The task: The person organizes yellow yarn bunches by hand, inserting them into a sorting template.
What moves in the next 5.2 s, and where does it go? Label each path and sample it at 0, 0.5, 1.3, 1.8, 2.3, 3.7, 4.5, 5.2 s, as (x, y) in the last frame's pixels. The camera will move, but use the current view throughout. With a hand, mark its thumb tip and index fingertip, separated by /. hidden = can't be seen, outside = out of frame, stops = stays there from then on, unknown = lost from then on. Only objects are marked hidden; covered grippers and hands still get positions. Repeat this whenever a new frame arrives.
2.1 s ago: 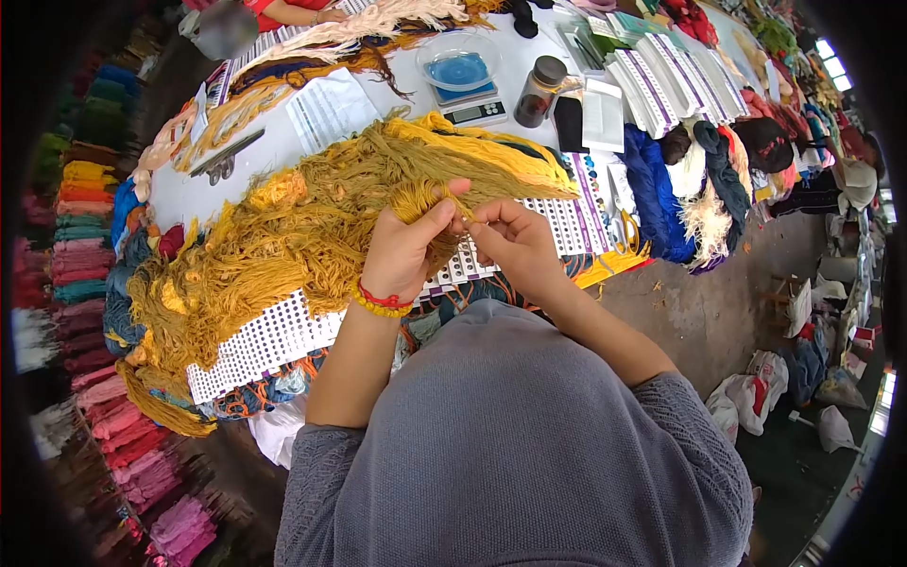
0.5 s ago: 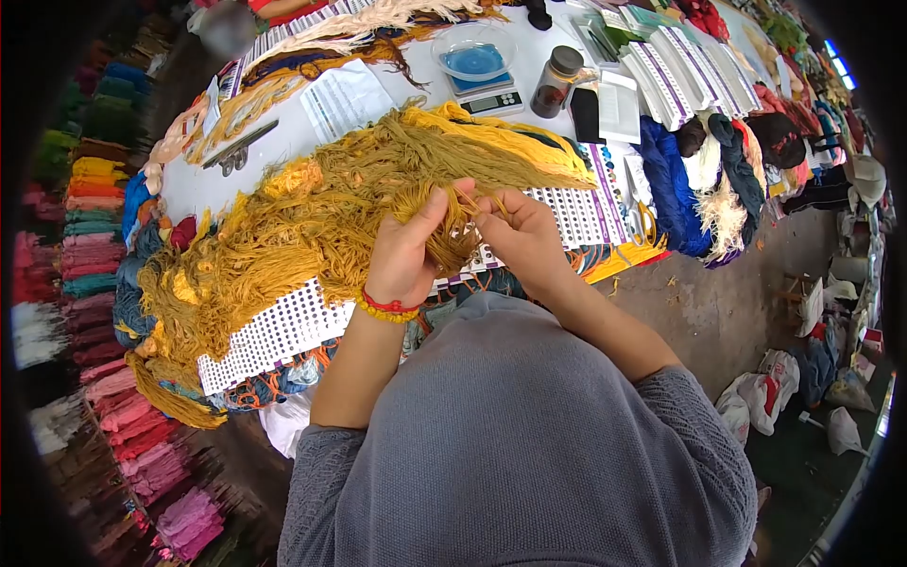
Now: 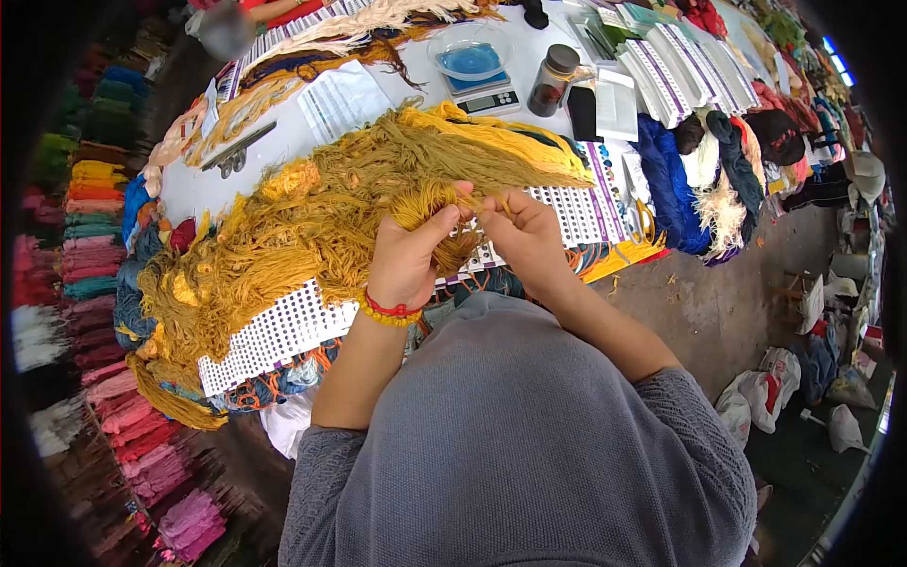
mustard yellow yarn bundle: (425, 207) (427, 208) (434, 213) (456, 244) (460, 220) (480, 193) stops
left hand: (454, 207)/(461, 188) (446, 201)/(460, 189) (468, 210)/(479, 200) (445, 208)/(461, 207) (403, 193)/(410, 202) (515, 203)/(512, 209) (513, 193)/(515, 202) (509, 192)/(505, 197)
right hand: (485, 214)/(482, 216) (483, 227)/(486, 232) (479, 225)/(479, 228) (502, 223)/(499, 227) (537, 167)/(534, 172) (526, 189)/(526, 189) (522, 192)/(527, 191) (527, 197)/(531, 189)

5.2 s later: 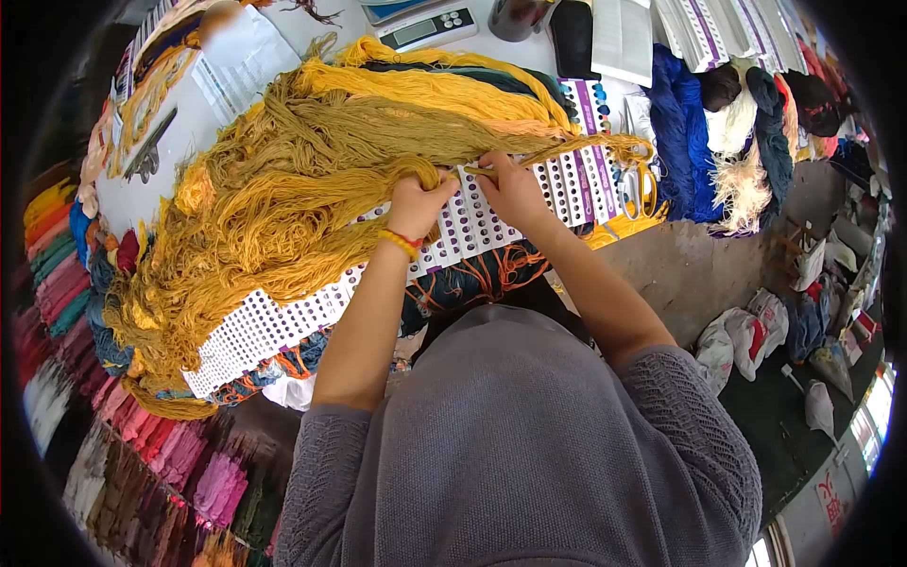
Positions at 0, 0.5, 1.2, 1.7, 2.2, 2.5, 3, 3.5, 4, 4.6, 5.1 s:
mustard yellow yarn bundle: (411, 173) (403, 181) (173, 307) (316, 387) (303, 408) (263, 404) (266, 410) (297, 473) (308, 438) (273, 418) (309, 443)
left hand: (452, 182)/(448, 184) (434, 175)/(447, 176) (134, 287)/(142, 285) (257, 375)/(332, 325) (243, 422)/(314, 386) (276, 431)/(306, 393) (301, 437)/(306, 409) (251, 439)/(322, 427) (253, 437)/(328, 402) (288, 434)/(315, 409) (259, 425)/(322, 406)
right hand: (482, 177)/(487, 164) (464, 192)/(471, 174) (459, 196)/(469, 178) (366, 358)/(361, 356) (337, 395)/(342, 388) (341, 417)/(339, 408) (352, 422)/(346, 413) (371, 505)/(329, 497) (331, 438)/(332, 431) (355, 424)/(357, 421) (358, 442)/(331, 420)

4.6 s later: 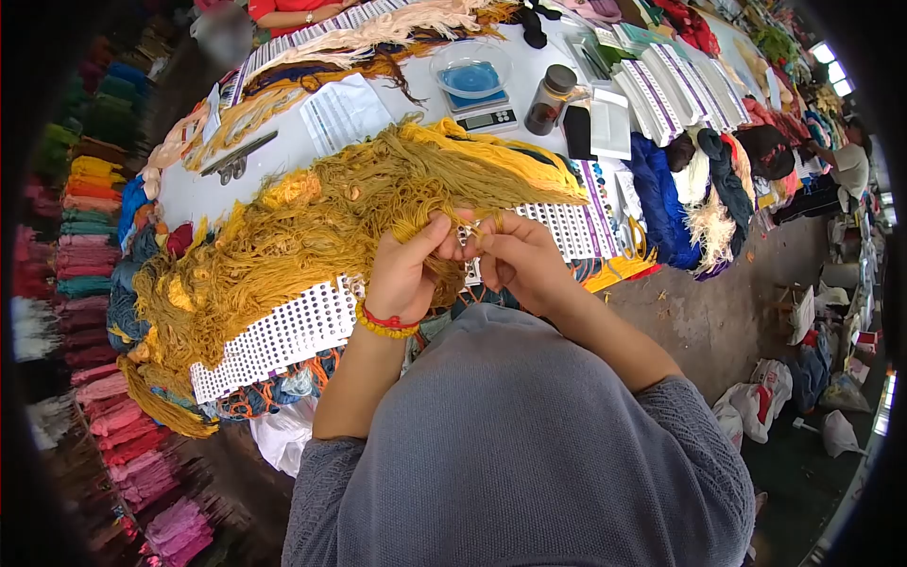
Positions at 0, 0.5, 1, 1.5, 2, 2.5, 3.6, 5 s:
mustard yellow yarn bundle: (419, 227) (443, 247) (419, 227) (420, 229) (426, 229) (436, 233) (466, 256) (449, 236)
left hand: (444, 217)/(464, 212) (426, 204)/(471, 208) (455, 220)/(463, 206) (457, 224)/(461, 216) (461, 221)/(467, 216) (474, 226)/(481, 220) (461, 220)/(483, 217) (477, 225)/(489, 218)
right hand: (481, 239)/(480, 244) (499, 214)/(476, 214) (468, 233)/(464, 239) (471, 234)/(471, 242) (476, 236)/(476, 238) (484, 244)/(485, 246) (493, 253)/(487, 247) (489, 244)/(481, 243)

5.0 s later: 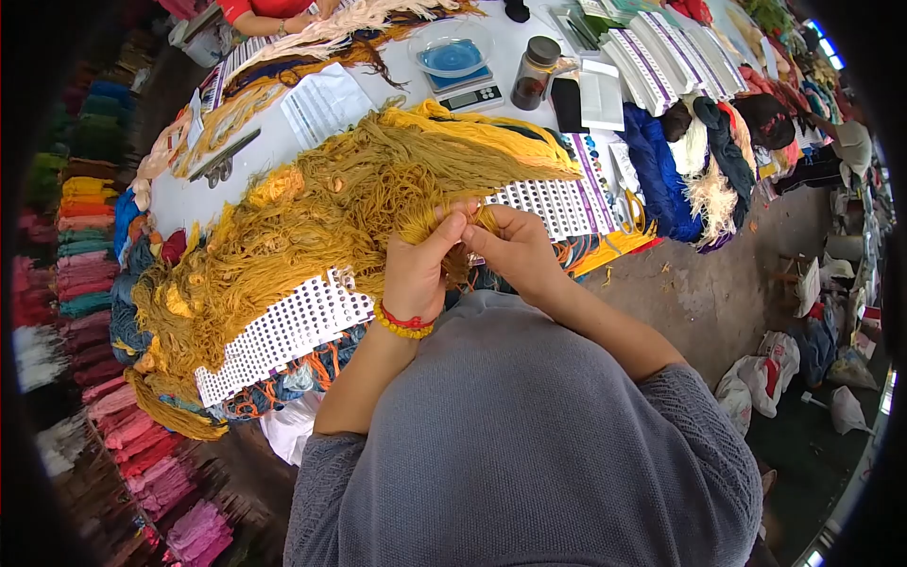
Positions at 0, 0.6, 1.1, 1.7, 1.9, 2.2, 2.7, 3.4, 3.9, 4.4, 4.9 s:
mustard yellow yarn bundle: (422, 225) (424, 229) (361, 207) (442, 192) (461, 190) (471, 193) (477, 188) (469, 183) (482, 176) (439, 195) (195, 307)
left hand: (451, 212)/(464, 204) (362, 212)/(371, 218) (205, 260)/(212, 255) (470, 186)/(475, 191) (499, 189)/(502, 200) (503, 190)/(502, 196) (510, 189)/(514, 195) (500, 190)/(492, 193) (502, 173)/(512, 182) (444, 195)/(448, 204) (121, 312)/(124, 313)
right hand: (466, 231)/(459, 230) (553, 184)/(559, 184) (689, 149)/(687, 153) (549, 173)/(548, 177) (519, 188)/(519, 187) (519, 190)/(521, 189) (524, 190)/(526, 186) (524, 192)/(527, 184) (525, 190)/(527, 184) (511, 196)/(517, 182) (479, 214)/(477, 201)

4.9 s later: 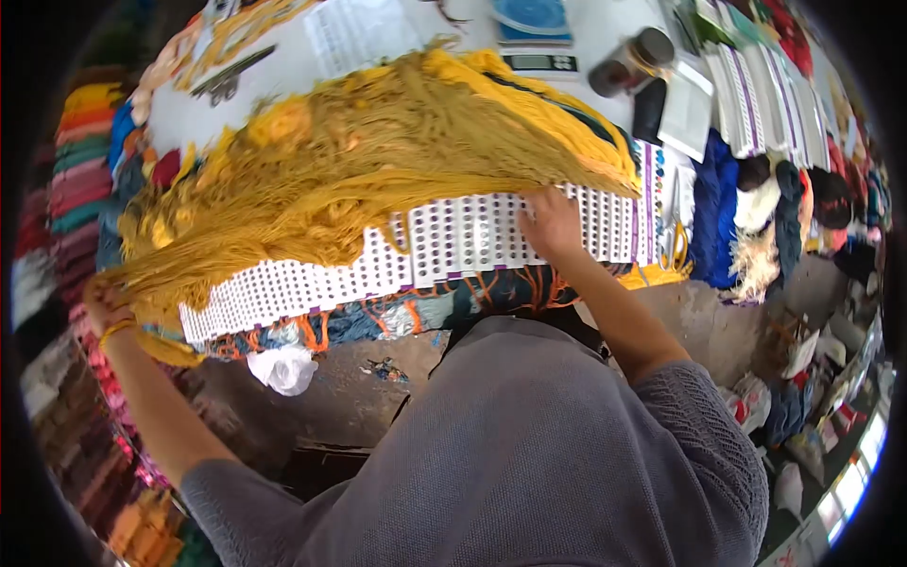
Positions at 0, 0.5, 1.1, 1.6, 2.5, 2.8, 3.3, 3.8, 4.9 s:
mustard yellow yarn bundle: (177, 262) (98, 406) (465, 387) (682, 318) (550, 346) (316, 552) (493, 368) (523, 384) (509, 334)
right hand: (518, 218)/(520, 201) (281, 142)/(262, 127) (544, 317)/(519, 257) (723, 287)/(712, 268) (644, 250)/(639, 243) (665, 238)/(654, 229) (633, 338)/(622, 318) (580, 359)/(571, 346) (575, 345)/(570, 341)

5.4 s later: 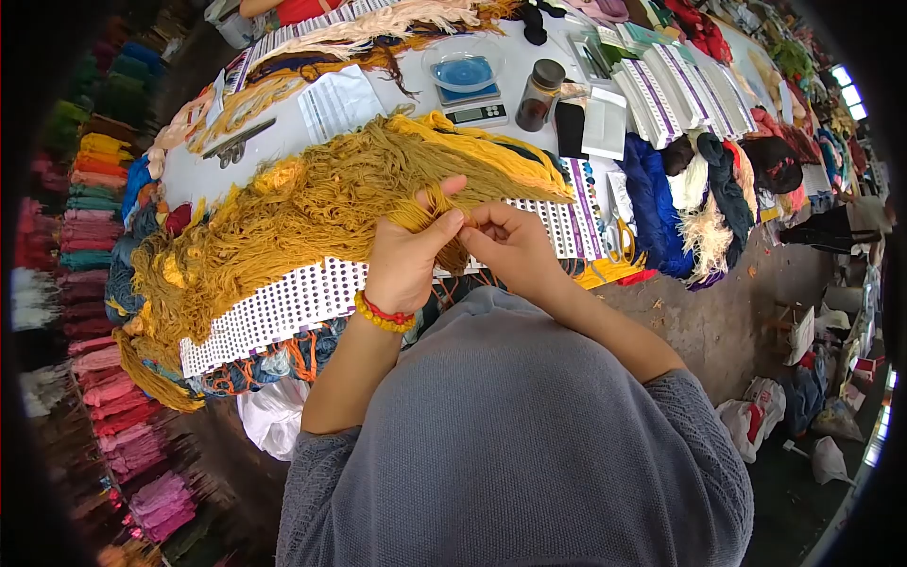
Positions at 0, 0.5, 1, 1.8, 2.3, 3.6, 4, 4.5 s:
mustard yellow yarn bundle: (418, 213) (419, 215) (434, 236) (423, 225) (437, 238) (429, 231) (443, 245) (442, 241)
left hand: (457, 212)/(459, 183) (446, 205)/(455, 187) (429, 200)/(452, 197) (440, 201)/(460, 196) (427, 195)/(453, 199) (401, 184)/(459, 186) (431, 201)/(464, 191) (428, 198)/(463, 192)
right hand: (463, 232)/(464, 232) (462, 233)/(465, 224) (471, 221)/(464, 223) (458, 227)/(453, 230) (479, 215)/(470, 222) (477, 205)/(461, 212) (450, 222)/(452, 228) (458, 219)/(459, 224)

